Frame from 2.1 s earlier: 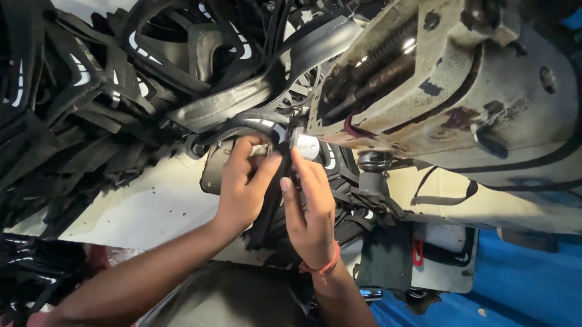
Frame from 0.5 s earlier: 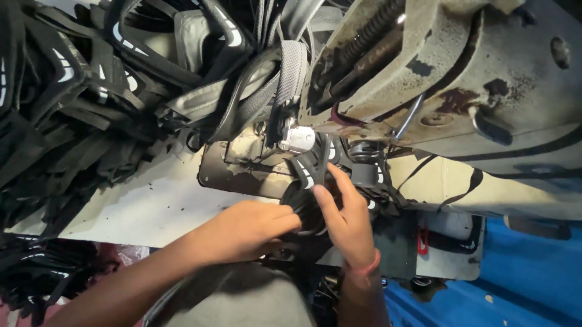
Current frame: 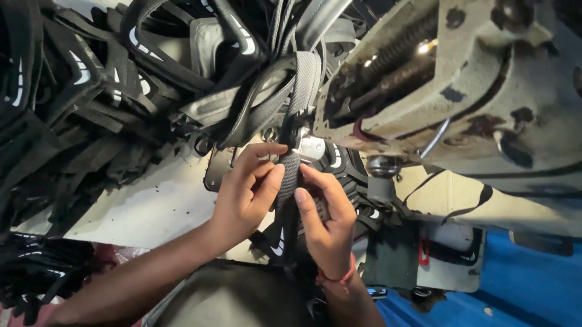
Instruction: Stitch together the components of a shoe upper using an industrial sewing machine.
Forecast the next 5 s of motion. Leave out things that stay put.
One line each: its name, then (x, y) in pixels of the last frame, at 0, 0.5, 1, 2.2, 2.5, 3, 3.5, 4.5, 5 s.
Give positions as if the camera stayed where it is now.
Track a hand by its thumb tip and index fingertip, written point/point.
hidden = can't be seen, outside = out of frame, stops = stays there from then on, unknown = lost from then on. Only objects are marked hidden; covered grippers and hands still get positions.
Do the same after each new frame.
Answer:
black V-shaped shoe strap with white marks: (281, 242) (267, 223) (279, 177) (273, 122) (284, 116) (280, 120) (276, 126) (306, 73) (304, 55)
left hand: (279, 170)/(279, 145) (276, 146)/(273, 124) (267, 189)/(269, 156) (276, 139)/(269, 120) (285, 134)/(292, 113) (280, 141)/(278, 135) (279, 154)/(272, 135) (283, 141)/(288, 115) (301, 226)/(300, 214)
right hand: (299, 192)/(306, 166) (289, 179)/(297, 149) (287, 186)/(297, 151) (381, 220)/(383, 211) (482, 224)/(511, 224) (470, 222)/(489, 216) (289, 179)/(298, 147) (293, 180)/(297, 150) (324, 185)/(333, 169)

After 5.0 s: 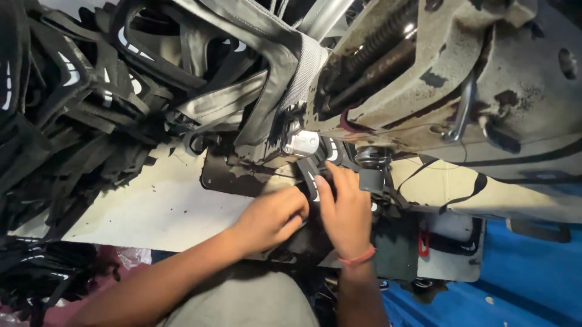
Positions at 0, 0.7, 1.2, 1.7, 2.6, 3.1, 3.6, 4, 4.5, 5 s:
black V-shaped shoe strap with white marks: (314, 186) (302, 208) (277, 234) (269, 221) (281, 131) (269, 129) (278, 114) (275, 124) (272, 121) (274, 112)
dark metal sewing machine lever: (538, 230) (538, 230) (538, 230) (538, 230) (538, 230) (538, 230) (541, 230) (518, 224) (538, 228) (538, 228)
left hand: (300, 221)/(299, 209) (293, 226)/(296, 204) (272, 170)/(273, 144) (273, 149)/(270, 118) (266, 137)/(277, 116) (275, 147)/(270, 133) (278, 133)/(280, 120) (275, 146)/(280, 129) (282, 145)/(278, 128) (272, 159)/(268, 140)
right hand: (321, 179)/(330, 162) (297, 216)/(313, 185) (288, 187)/(293, 159) (285, 173)/(290, 141) (292, 172)/(291, 146) (299, 169)/(300, 137) (485, 216)/(513, 212) (457, 208)/(490, 208) (306, 196)/(319, 167) (283, 175)/(290, 142)

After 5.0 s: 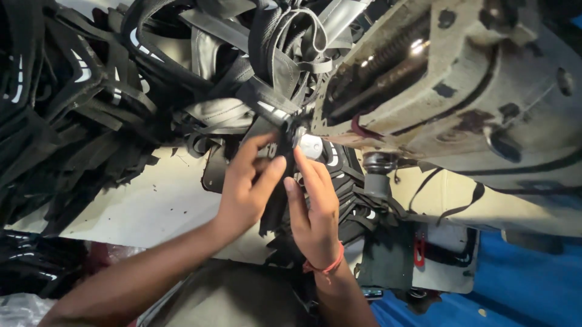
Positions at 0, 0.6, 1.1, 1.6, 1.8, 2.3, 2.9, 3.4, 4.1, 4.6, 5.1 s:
black V-shaped shoe strap with white marks: (284, 118) (296, 60) (302, 41) stops
black V-shaped shoe strap with white marks: (333, 159) (333, 159) (333, 159) (333, 159) (333, 159) (342, 161) (322, 234) (276, 220) (268, 217) (280, 183) (288, 137)
left hand: (278, 164)/(274, 145) (284, 165)/(283, 141) (292, 199)/(295, 191) (293, 295)/(297, 296) (328, 312)/(338, 310) (330, 193)/(336, 174) (292, 268)/(296, 241) (279, 172)/(281, 138) (278, 147)/(283, 116) (269, 195)/(273, 159) (280, 139)/(289, 116)
right hand: (289, 181)/(298, 148) (295, 181)/(299, 152) (309, 227)/(315, 212) (327, 242)/(312, 221) (352, 263)/(327, 233) (367, 301)/(369, 260) (329, 221)/(334, 188) (299, 203)/(306, 173) (293, 175)/(299, 146) (291, 185)/(301, 152) (298, 174)/(299, 150)

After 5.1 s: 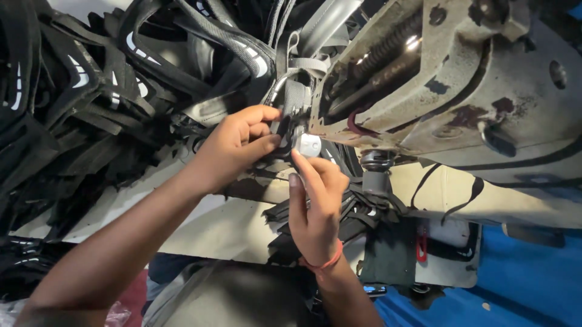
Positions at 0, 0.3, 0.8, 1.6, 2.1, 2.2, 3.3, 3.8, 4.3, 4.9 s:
black V-shaped shoe strap with white marks: (284, 141) (283, 136) (274, 134) (279, 125) (279, 126) (277, 129) (297, 71) (294, 50) stops
dark metal sewing machine lever: (534, 234) (534, 234) (534, 234) (515, 235) (540, 238) stops
left hand: (276, 143)/(285, 120) (273, 138)/(281, 130) (279, 148)/(277, 144) (277, 146)/(279, 142) (283, 147)/(282, 135) (282, 147)/(280, 135) (281, 157)/(282, 129) (259, 125)/(276, 83) (252, 104)/(281, 70) (260, 109)/(285, 71)
right hand: (295, 178)/(295, 154) (293, 180)/(297, 153) (307, 181)/(310, 154) (457, 218)/(490, 219) (318, 202)/(328, 172) (298, 192)/(309, 155) (291, 185)/(294, 154) (298, 226)/(305, 205) outside/(340, 326) (270, 261)/(268, 252)

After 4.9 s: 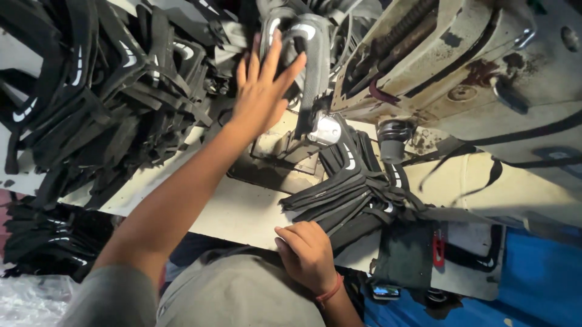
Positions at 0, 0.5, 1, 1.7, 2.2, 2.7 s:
black V-shaped shoe strap with white marks: (349, 163) (350, 160) (318, 193) (292, 196) (288, 171) (299, 129)
left hand: (279, 98)/(305, 60) (330, 194)/(327, 175) (305, 203)/(310, 187) (298, 138)/(296, 118) (283, 177)/(283, 155) (287, 139)/(299, 109)
right hand: (279, 241)/(277, 231) (326, 226)/(327, 219) (317, 211)/(328, 189) (310, 160)/(314, 136) (303, 159)/(312, 127) (302, 160)/(310, 129)

